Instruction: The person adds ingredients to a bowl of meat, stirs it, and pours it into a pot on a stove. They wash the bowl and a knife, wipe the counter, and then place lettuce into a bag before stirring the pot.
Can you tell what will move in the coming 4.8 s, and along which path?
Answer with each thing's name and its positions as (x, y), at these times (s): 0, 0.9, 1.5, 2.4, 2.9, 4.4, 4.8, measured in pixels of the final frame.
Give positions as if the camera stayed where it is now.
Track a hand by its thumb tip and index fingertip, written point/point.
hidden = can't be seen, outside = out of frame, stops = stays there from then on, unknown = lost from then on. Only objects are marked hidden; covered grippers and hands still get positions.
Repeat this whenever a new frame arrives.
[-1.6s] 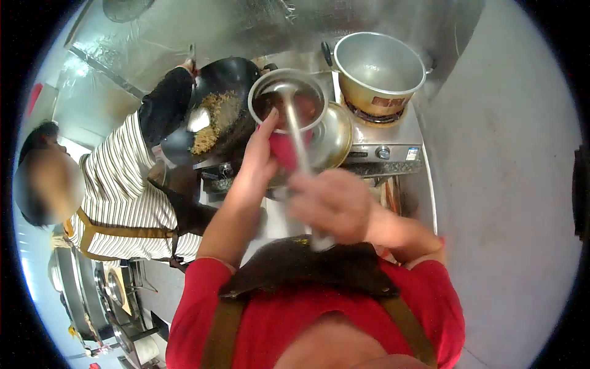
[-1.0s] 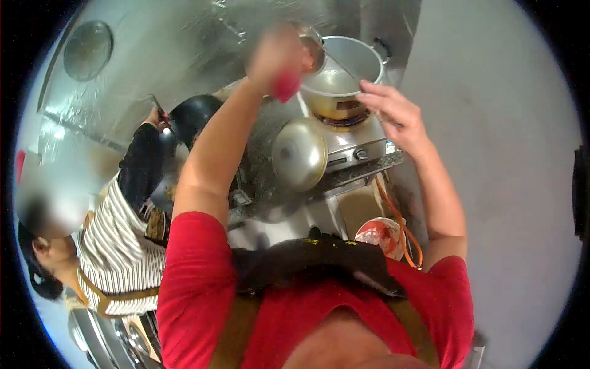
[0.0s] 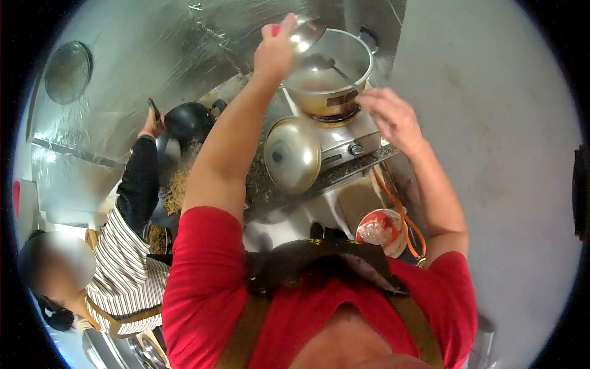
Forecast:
small steel bowl: (304, 35) (282, 56) (306, 55) (302, 46) (282, 50) (298, 49) (283, 53)
long steel ladle: (343, 75) (352, 61) (348, 33) (351, 61) (354, 73) (346, 65) (357, 67)
pink cloth: (276, 31) (273, 88) (292, 78) (285, 81) (281, 82) stops
left hand: (287, 44)/(293, 19) (267, 64)/(265, 54) (286, 57)/(288, 54) (288, 54)/(291, 36) (267, 55)/(262, 43) (285, 53)/(281, 35) (274, 52)/(268, 38)
right hand: (373, 110)/(363, 97) (386, 44)/(381, 46) (380, 11)/(375, 15) (364, 64)/(360, 60) (383, 52)/(381, 55) (355, 62)/(355, 57) (389, 46)/(387, 49)

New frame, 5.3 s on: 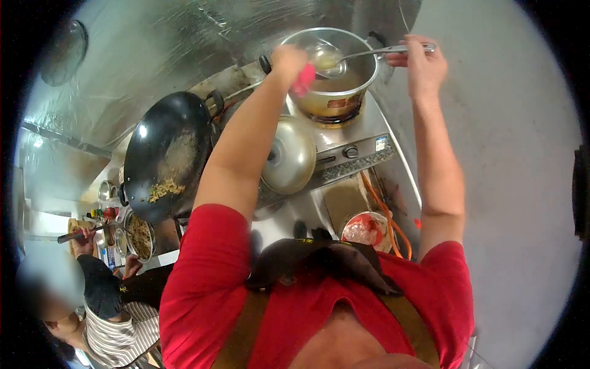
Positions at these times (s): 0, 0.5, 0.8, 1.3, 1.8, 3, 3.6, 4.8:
small steel bowl: (321, 58) (319, 43) (315, 33) (312, 36) (300, 36) (345, 289) outside outside
long steel ladle: (371, 53) (354, 57) (354, 88) (350, 76) (404, 52) hidden hidden hidden
pink cloth: (303, 78) (302, 86) (301, 83) (298, 78) (295, 73) (305, 299) (298, 347) outside
left hand: (301, 54)/(299, 53) (306, 49)/(306, 30) (303, 43)/(314, 26) (299, 46)/(308, 26) (281, 44)/(275, 31) (321, 288)/(329, 274) (311, 345)/(316, 335) outside
right hand: (411, 39)/(406, 38) (382, 79)/(378, 72) (368, 87)/(364, 83) (364, 80)/(362, 73) (438, 93)/(439, 84) (362, 299)/(364, 298) outside outside

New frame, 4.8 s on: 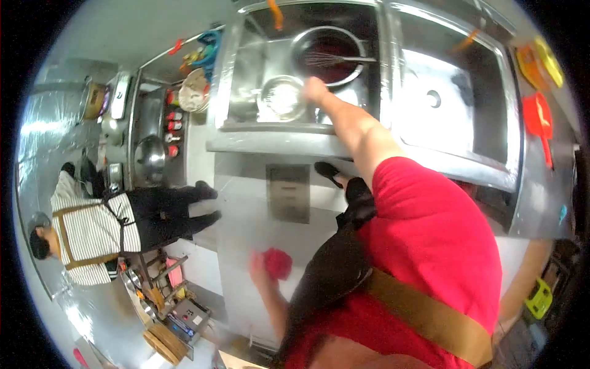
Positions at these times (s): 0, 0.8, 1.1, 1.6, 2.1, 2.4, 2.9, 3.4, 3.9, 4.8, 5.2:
small steel bowl: (283, 98) (431, 84) (448, 88) (425, 88) (430, 87) (418, 89) (423, 81) (438, 77) (423, 70) (490, 83) (522, 96)
pink cloth: (277, 264) (442, 174) (459, 120) (423, 113) (429, 110) (418, 114) (423, 102) (435, 96) (423, 91) (486, 95) (520, 101)
dark scouring pad: (463, 87) (463, 87) (463, 87) (453, 91) (424, 99) (445, 81) (453, 89) stops
metal faucet lever: hidden (457, 14) hidden hidden hidden hidden (483, 15) (477, 21) (477, 21) (506, 21) (507, 26)
left hand: (260, 255)/(258, 249) (433, 139)/(432, 147) (460, 98)/(451, 97) (418, 94)/(410, 95) (422, 91)/(414, 90) (410, 93)/(405, 93) (420, 85)/(415, 86) (431, 79)/(428, 78) (421, 77)/(417, 76) (447, 86)/(446, 81) (521, 104)/(519, 92)
right hand: (302, 92)/(305, 89) (443, 100)/(442, 100) (456, 95)/(453, 97) (455, 89)/(454, 84) (429, 96)/(426, 93) (446, 77)/(445, 68) (488, 15)/(491, 6) (433, 76)/(431, 77) (438, 73)/(436, 73) (493, 45)/(496, 26) (543, 109)/(542, 99)

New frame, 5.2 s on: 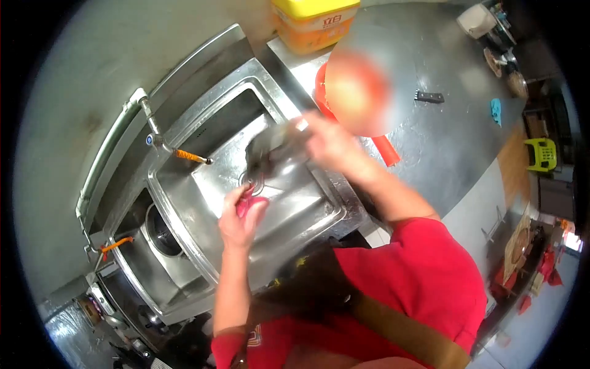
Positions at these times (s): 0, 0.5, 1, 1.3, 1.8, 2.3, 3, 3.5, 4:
small steel bowl: (277, 148) (390, 47) (390, 40) stops
pink cloth: (249, 205) (242, 268) (221, 323) (219, 358) (221, 360) (207, 364) (178, 353) stops
red plastic scoop: (356, 98) (356, 98) (341, 113) (213, 241) (129, 310) (121, 319) (74, 322) (81, 317) (82, 317)
pale yellow food pieces: (344, 92) (344, 92) (340, 104) (217, 228) (128, 313) (122, 325) (77, 328) hidden hidden
left hand: (256, 202)/(241, 193) (224, 254)/(217, 251) (207, 319)/(202, 311) (208, 358)/(206, 353) (213, 361)/(214, 360) (203, 364)/(206, 365) (177, 357)/(180, 357) (182, 353)/(186, 354) (173, 355)/(177, 357)
right hand: (309, 137)/(299, 119) (392, 65)/(387, 82) (340, 137)/(326, 143) (247, 288)/(248, 279) (152, 335)/(152, 331) (130, 332)/(130, 330) (81, 329)/(81, 329) (86, 318)/(80, 316) (87, 315)/(81, 316)

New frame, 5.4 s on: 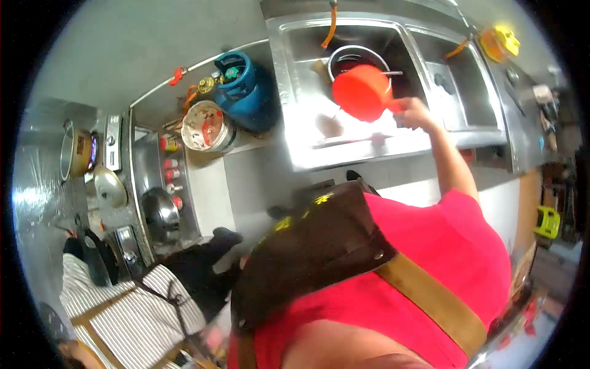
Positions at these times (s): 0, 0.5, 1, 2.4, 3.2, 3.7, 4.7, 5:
pink cloth: hidden (336, 267) hidden hidden hidden (474, 191) (470, 198) (462, 210)
red plastic scoop: (363, 93) (332, 118) (356, 87) (483, 88) (522, 83) (519, 72) stops
black-handled cleaver: (514, 98) (514, 98) (514, 98) (514, 98) (514, 98) (520, 101) (500, 93) (477, 87)
left hand: (253, 250)/(250, 249) (335, 259)/(331, 260) (350, 269)/(349, 270) (418, 205)/(416, 206) (466, 190)/(465, 191) (472, 185)/(470, 184) (469, 191)/(465, 190) (461, 207)/(457, 208)
right hand: (394, 113)/(391, 105) (367, 119)/(366, 122) (423, 113)/(414, 114) (517, 128)/(508, 126) (531, 97)/(528, 96) (526, 119)/(528, 118) (510, 111)/(508, 114) (486, 95)/(485, 101)

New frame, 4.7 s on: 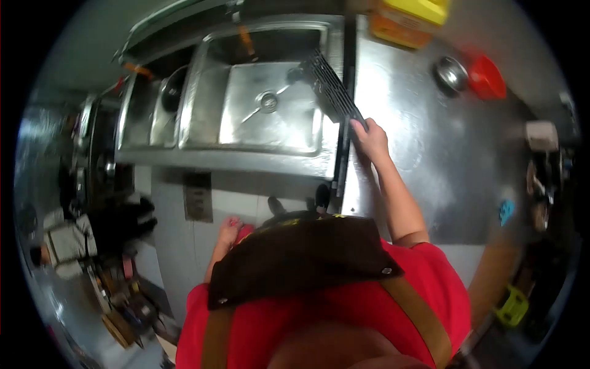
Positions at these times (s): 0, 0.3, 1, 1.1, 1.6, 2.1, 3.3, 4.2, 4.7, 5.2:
pink cloth: (244, 232) (239, 241) (193, 227) (195, 228) (198, 226) (197, 224) hidden (424, 226) (432, 220) (404, 197)
black-handled cleaver: (336, 89) (284, 86) (251, 95) (249, 94) (249, 94) (249, 94) (376, 65) stops
metal faucet lever: (231, 7) (231, 7) (231, 7) (231, 7) (241, 3) (239, 3) (239, 3) (243, 1) (245, 0) (242, 5)
left hand: (241, 223)/(239, 220) (235, 237)/(233, 236) (191, 218)/(191, 218) (193, 220)/(194, 223) (196, 218)/(195, 219) (197, 218)/(196, 220) (193, 181)/(193, 178) (351, 184)/(358, 173) (262, 13)/outside (236, 15)/(248, 7)
right hand: (356, 122)/(363, 131) (294, 97)/(303, 106) (258, 103)/(263, 110) (257, 88)/(268, 88) outside (243, 91)/(250, 88) (358, 75)/(356, 78) (444, 223)/(445, 220) (442, 208)/(457, 209) (403, 182)/(424, 181)

